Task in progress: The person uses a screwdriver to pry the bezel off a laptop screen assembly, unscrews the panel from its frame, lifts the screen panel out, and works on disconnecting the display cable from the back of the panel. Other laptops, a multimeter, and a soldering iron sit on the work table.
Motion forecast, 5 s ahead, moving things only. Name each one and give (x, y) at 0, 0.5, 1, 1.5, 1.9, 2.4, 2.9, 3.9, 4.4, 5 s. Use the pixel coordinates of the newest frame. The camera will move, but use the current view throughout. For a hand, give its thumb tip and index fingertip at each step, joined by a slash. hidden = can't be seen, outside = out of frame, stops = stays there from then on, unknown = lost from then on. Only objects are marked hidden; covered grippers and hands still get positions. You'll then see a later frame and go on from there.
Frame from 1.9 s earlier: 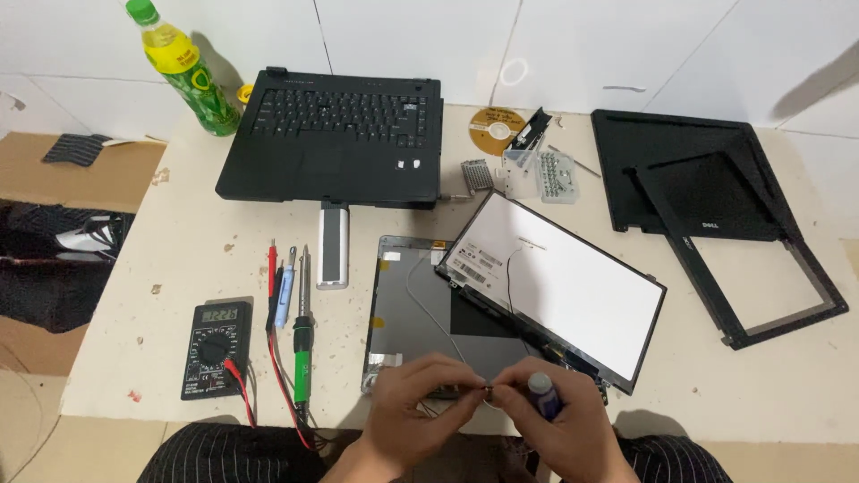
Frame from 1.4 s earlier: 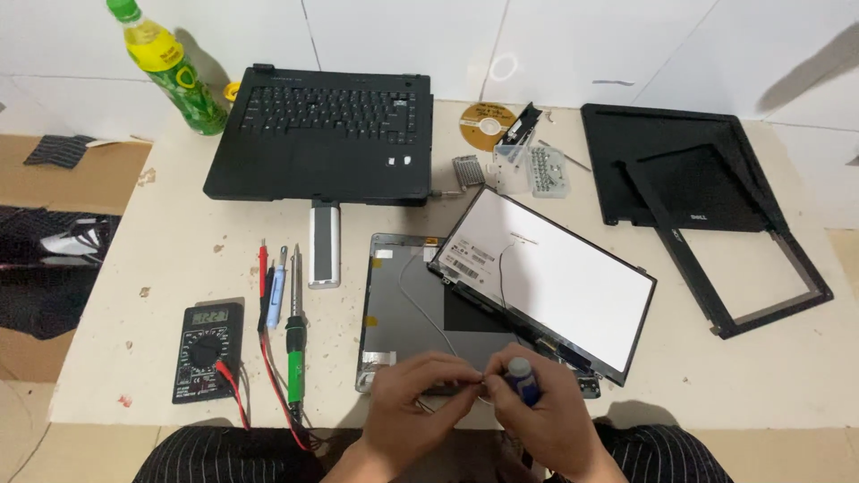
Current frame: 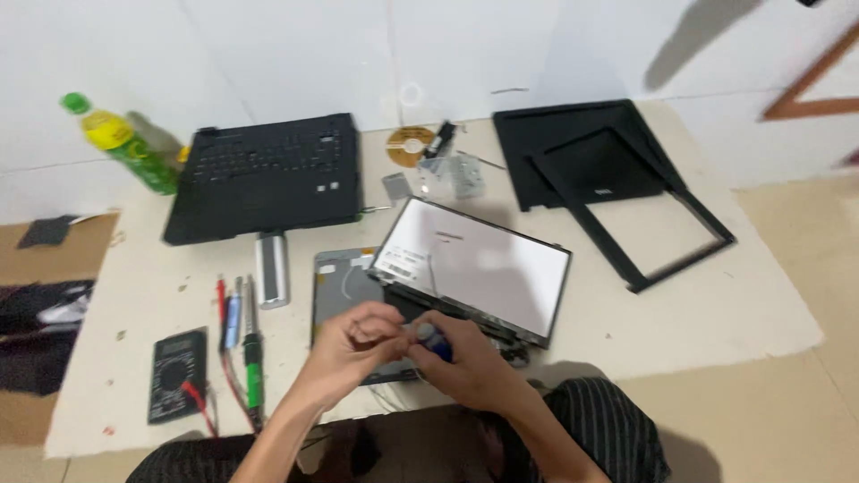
blue-handled screwdriver: (435, 345) (442, 340) (454, 319) (468, 315) (469, 312) (455, 317) (456, 305) (522, 264) (509, 287) (425, 359)
thin black wire: (407, 338) (425, 324) (433, 315) (438, 314) (438, 310) (434, 301) (425, 347) (413, 330) (360, 329) (365, 343)
left hand: (408, 345)/(406, 328) (410, 339)/(404, 334) (412, 326)/(408, 320) (421, 339)/(411, 317) (411, 317)/(416, 311) (410, 311)/(419, 303) (407, 314)/(411, 315) (431, 406)/(442, 370) (397, 382)/(391, 379) (282, 335)/(285, 331)
right hand: (410, 347)/(415, 350) (424, 341)/(425, 339) (435, 323)/(436, 325) (445, 313)/(439, 318) (438, 301)/(437, 295) (427, 310)/(424, 304) (448, 306)/(442, 299) (516, 257)/(513, 245) (486, 279)/(485, 273) (399, 361)/(412, 362)

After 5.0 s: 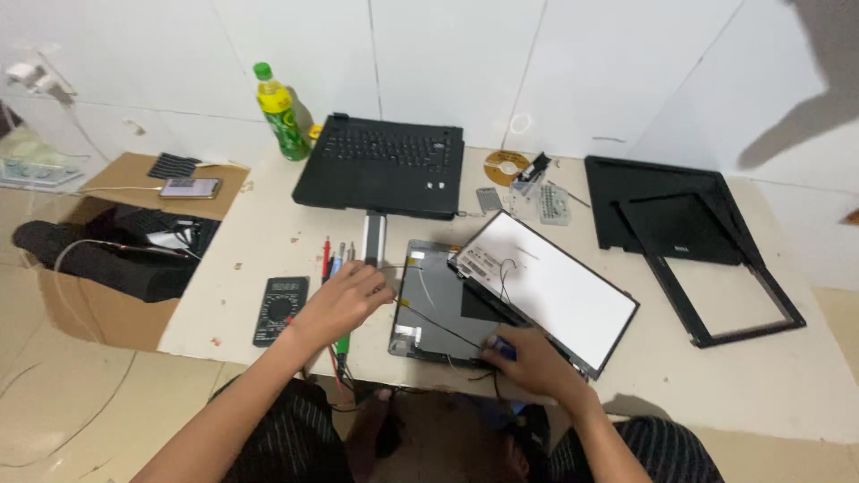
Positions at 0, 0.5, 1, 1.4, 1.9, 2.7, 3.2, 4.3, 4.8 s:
blue-handled screwdriver: (503, 349) (543, 359) (637, 368) (627, 341) outside (680, 237) (674, 315) (692, 258) (683, 259)
laptop LCD panel: (546, 291) (546, 291) (546, 286) (544, 281) (751, 207) (695, 179) (687, 243) stops
thin black wire: (440, 326) (452, 313) (445, 316) (490, 309) (542, 301) stops
left hand: (380, 298)/(383, 295) (372, 265)/(387, 258) (382, 285)/(388, 275) (465, 254)/(466, 264) (431, 283)/(434, 258) (438, 298)/(436, 273) (554, 220)/(561, 214) (580, 211)/(581, 215) (555, 194)/(552, 200)
right hand: (481, 344)/(490, 349) (516, 355)/(515, 361) (611, 341)/(609, 369) (590, 320)/(613, 343) (795, 252)/(827, 262) (691, 237)/(681, 207) (682, 316)/(672, 278) (679, 238)/(676, 234) (669, 240)/(664, 237)

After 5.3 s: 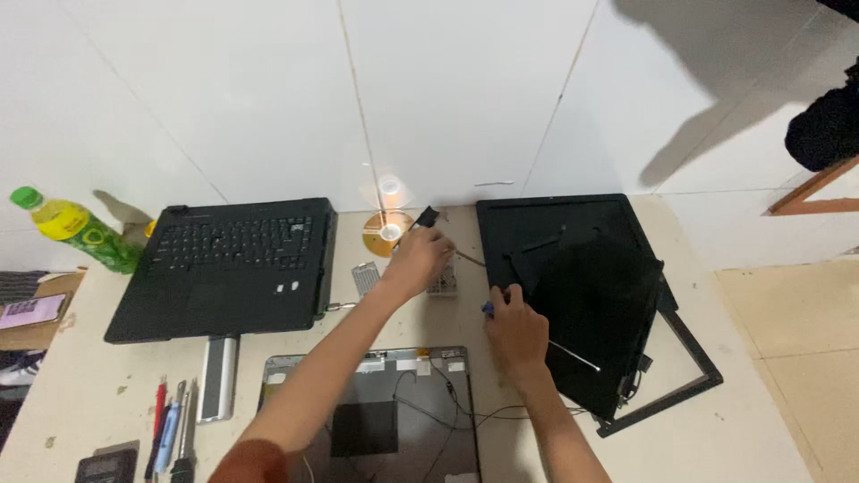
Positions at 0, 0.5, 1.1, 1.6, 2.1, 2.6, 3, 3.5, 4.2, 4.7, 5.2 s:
blue-handled screwdriver: (499, 315) (518, 330) (576, 329) (586, 325) (593, 325) (595, 321) (604, 321) stops
left hand: (448, 254)/(447, 250) (459, 260)/(456, 255) (449, 267)/(455, 258) (460, 255)/(464, 254) (413, 276)/(411, 268) (475, 244)/(475, 245) (451, 237)/(464, 238) (458, 243)/(464, 247) (438, 248)/(432, 259) (428, 240)/(439, 237) (427, 241)/(434, 247)
right hand: (492, 308)/(497, 294) (511, 328)/(520, 308) (559, 311)/(561, 307) (569, 309)/(568, 309) (574, 309)/(570, 309) (577, 305)/(571, 305) (586, 304)/(578, 306) (589, 303)/(580, 303) (582, 303)/(572, 303) stops

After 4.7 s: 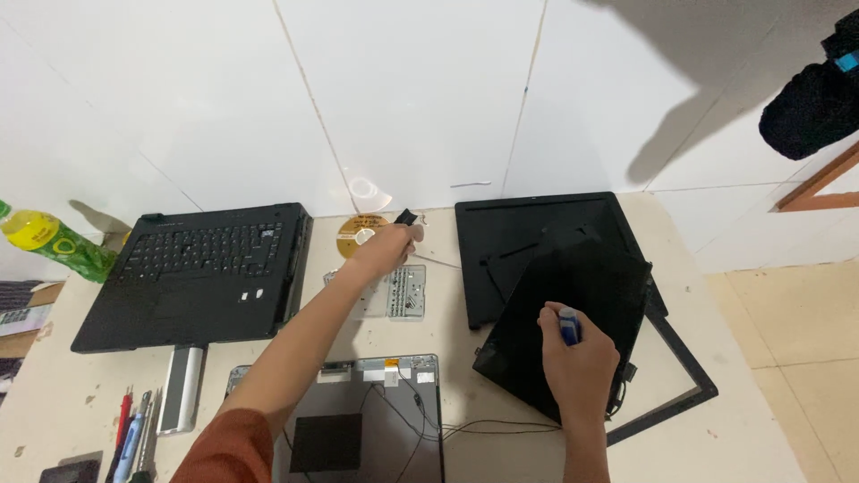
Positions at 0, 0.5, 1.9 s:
left hand: (402, 246)/(415, 242) (401, 248)/(408, 254) (291, 383)/(299, 357)
right hand: (548, 311)/(540, 309) (547, 314)/(539, 314) (549, 322)/(548, 332)

